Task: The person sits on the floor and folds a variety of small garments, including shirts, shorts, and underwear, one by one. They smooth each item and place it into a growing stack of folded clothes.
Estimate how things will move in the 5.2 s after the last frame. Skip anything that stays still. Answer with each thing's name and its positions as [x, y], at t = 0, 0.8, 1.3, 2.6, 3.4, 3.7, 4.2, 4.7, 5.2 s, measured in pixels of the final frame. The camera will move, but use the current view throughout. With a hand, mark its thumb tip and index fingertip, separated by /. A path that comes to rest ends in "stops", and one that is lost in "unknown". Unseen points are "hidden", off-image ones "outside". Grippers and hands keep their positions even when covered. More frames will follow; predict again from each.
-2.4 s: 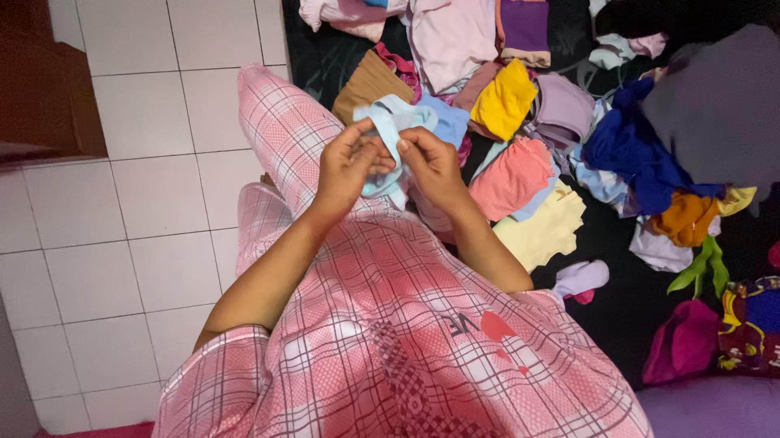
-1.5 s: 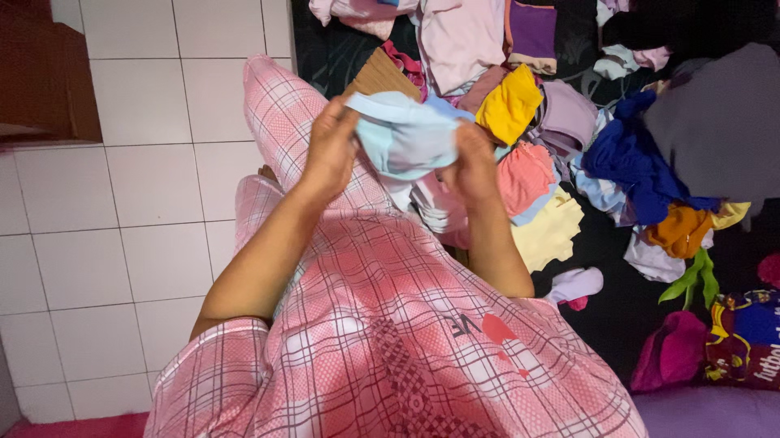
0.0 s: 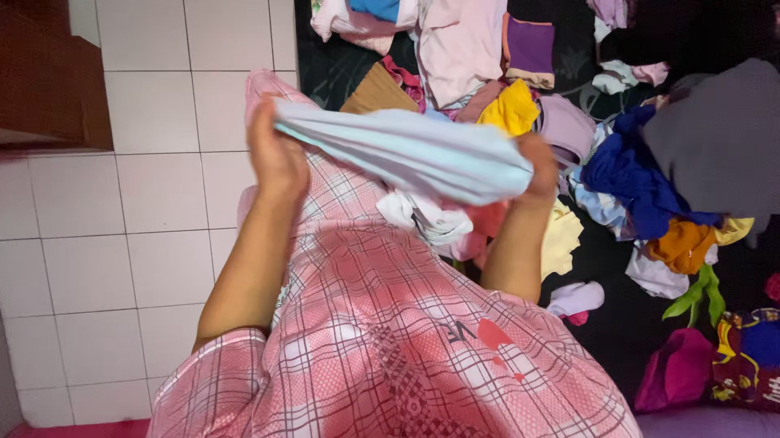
light blue camisole: [414, 152] [427, 107] [430, 138] [386, 126] [390, 104] [389, 117] [502, 84] outside hidden
pale pink camisole: [423, 215] [423, 215] [423, 215] [423, 215] [423, 215] [423, 215] [423, 215] [440, 180] [440, 119]
left hand: [257, 94]/[271, 87] [405, 114]/[394, 97] [367, 120]/[393, 86] [320, 85]/[308, 74] [360, 119]/[357, 124] [398, 133]/[379, 87] [402, 138]/[403, 109] [401, 191]/[417, 175] [405, 103]/[418, 95]
right hand: [533, 138]/[521, 141] [446, 132]/[450, 120] [508, 123]/[503, 105] [492, 114]/[500, 102] [386, 154]/[398, 113] [413, 103]/[397, 102] [534, 81]/[515, 63] outside [446, 156]/[440, 137]

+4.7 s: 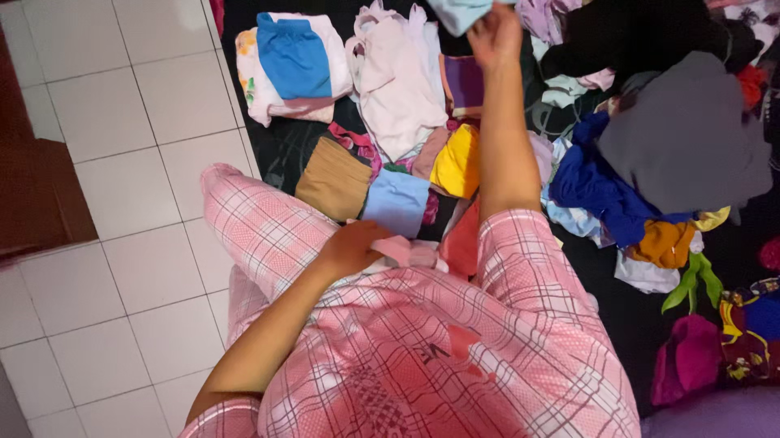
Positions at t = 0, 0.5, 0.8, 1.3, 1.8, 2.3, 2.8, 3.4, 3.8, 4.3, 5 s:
pale pink camisole: [402, 253] [378, 212] [380, 228] [345, 238] [356, 246] [401, 223] [389, 217] [415, 241] [366, 256] [341, 232] [381, 230]
left hand: [379, 255]/[392, 237] [360, 183]/[372, 172] [326, 184]/[336, 178] [313, 163]/[335, 161] [339, 222]/[345, 193] [297, 191]/[304, 172] [390, 247]/[405, 223] [385, 311]/[391, 299] [317, 221]/[330, 221] [287, 198]/[271, 160] [355, 208]/[359, 174]
right hand: outside [412, 220]/[404, 202] [462, 182]/[453, 179] [391, 234]/[388, 197] [399, 211]/[403, 196] [542, 192]/[551, 188] [398, 212]/[393, 208] [391, 201]/[387, 193] [378, 235]/[375, 227] [429, 241]/[424, 228] [507, 264]/[555, 265]

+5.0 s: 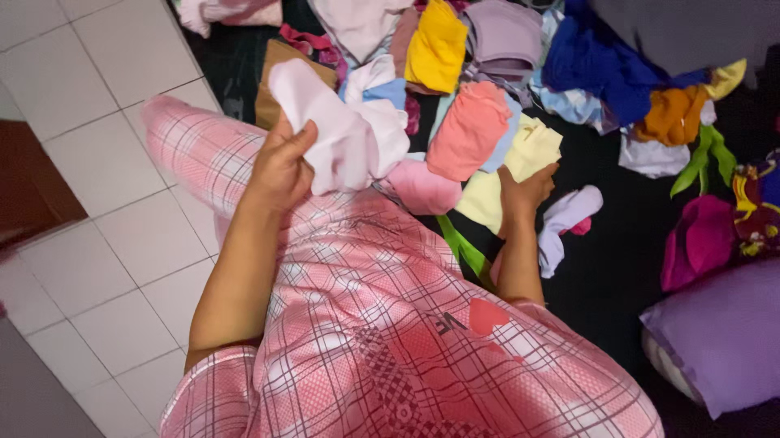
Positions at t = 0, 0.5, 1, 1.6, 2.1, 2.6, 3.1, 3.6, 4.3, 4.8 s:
light blue camisole: hidden hidden hidden outside [512, 33] [512, 179] stops
pale pink camisole: [339, 134] [341, 122] [332, 128] [333, 146] [339, 136] [360, 143] [366, 159] [321, 173] [374, 211] [349, 178]
left hand: [315, 126]/[313, 88] [318, 121]/[307, 71] [286, 108]/[282, 70] [300, 129]/[291, 93] [298, 109]/[303, 81] [335, 130]/[355, 119] [343, 154]/[361, 137] [205, 140]/[228, 138] [403, 274]/[427, 246] [247, 146]/[263, 133]
right hand: [501, 169]/[551, 160] [496, 170]/[536, 153] outside outside [577, 45]/[565, 23] [498, 223]/[501, 203] [444, 203]/[455, 172] [416, 181]/[406, 165] [331, 163]/[323, 154] [415, 103]/[396, 113]

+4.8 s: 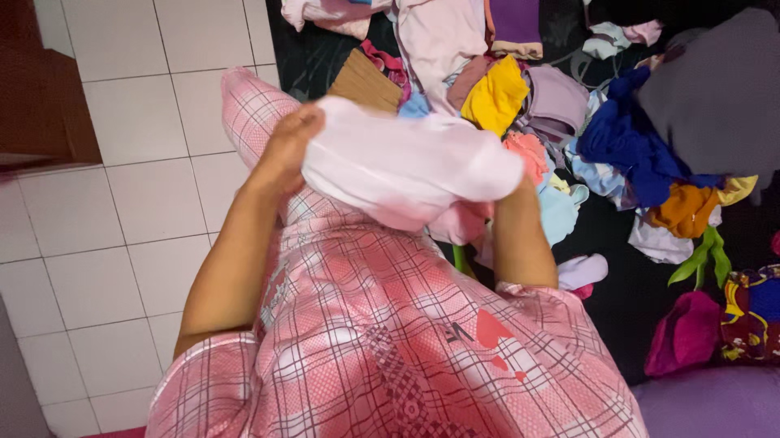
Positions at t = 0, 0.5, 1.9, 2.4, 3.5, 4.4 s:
pale pink camisole: [402, 164] [381, 113] [375, 113] [367, 128] [394, 105] [545, 37]
left hand: [312, 105]/[329, 98] [209, 47]/[230, 21] [291, 98]/[316, 89] [321, 102]/[372, 98] [387, 162]/[381, 103] [223, 25]/[244, 14]
right hand: [495, 109]/[473, 112] [586, 93]/[578, 84] [476, 106]/[469, 97] [391, 140]/[382, 131] [476, 107]/[452, 102] outside

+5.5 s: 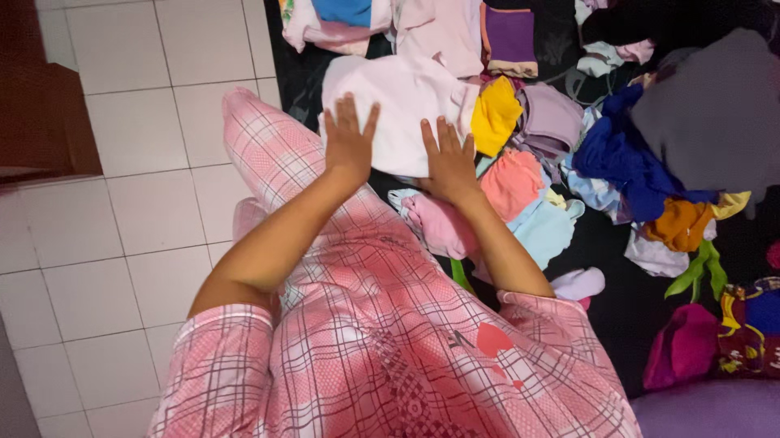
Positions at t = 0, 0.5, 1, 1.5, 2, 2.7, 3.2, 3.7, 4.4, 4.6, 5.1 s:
pale pink camisole: [399, 112] [393, 102] [419, 124] [445, 131] [422, 122] [433, 123] [381, 142] [430, 14] [424, 1] stops
black underwear: [628, 24] [628, 24] [628, 24] [628, 24] [628, 24] [628, 24] [628, 24] [628, 24] [628, 24] [628, 24] [389, 60]
left hand: [363, 152]/[374, 100] [407, 97]/[397, 67] [397, 131]/[392, 68] [389, 155]/[376, 106] [421, 170]/[436, 129] [378, 129]/[401, 106] [375, 127]/[388, 108] [402, 36]/outside [398, 79]/[392, 34] [391, 77]/[389, 39] [336, 11]/[390, 20]
right hand: [420, 182]/[426, 121] [429, 89]/[416, 94] [437, 121]/[437, 106] [485, 116]/[483, 55] [452, 117]/[451, 87] [503, 123]/[500, 110] [413, 167]/[402, 143] [469, 37]/[478, 11] [467, 26]/[473, 14] [562, 10]/outside [459, 153]/[446, 144]

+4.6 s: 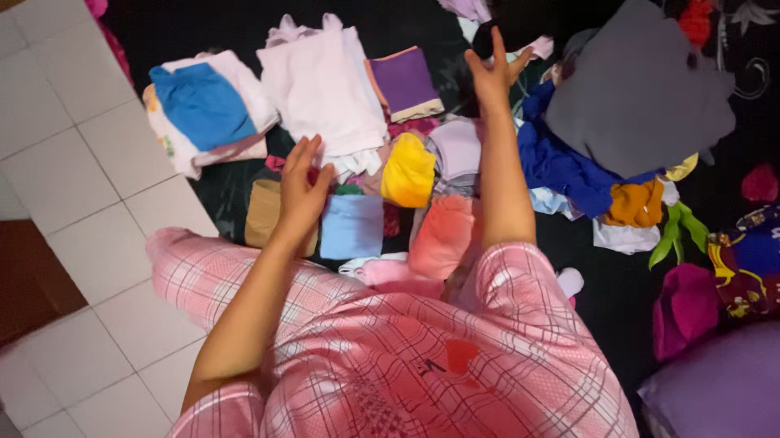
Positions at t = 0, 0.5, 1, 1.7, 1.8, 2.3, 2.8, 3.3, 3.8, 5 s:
black underwear: [518, 27] [321, 159] [342, 183] [326, 230] [345, 217] [325, 232] [342, 229] [350, 207] [393, 216] [325, 269]
left hand: [330, 168]/[317, 137] [253, 151]/[307, 135] [324, 226]/[323, 224] [292, 229]/[301, 206] [317, 234]/[323, 213] [282, 240]/[316, 235] [260, 258]/[279, 234] [253, 222]/[249, 196] [324, 231]/[321, 211] [236, 360]/[228, 347]
right hand: [467, 55]/[495, 31] [407, 229]/[393, 223] [342, 205]/[350, 154] [341, 201]/[325, 181] [352, 186]/[336, 175] [355, 214]/[326, 186] [404, 226]/[351, 183] [374, 184]/[388, 191] [365, 214]/[373, 212] [424, 271]/[416, 260]

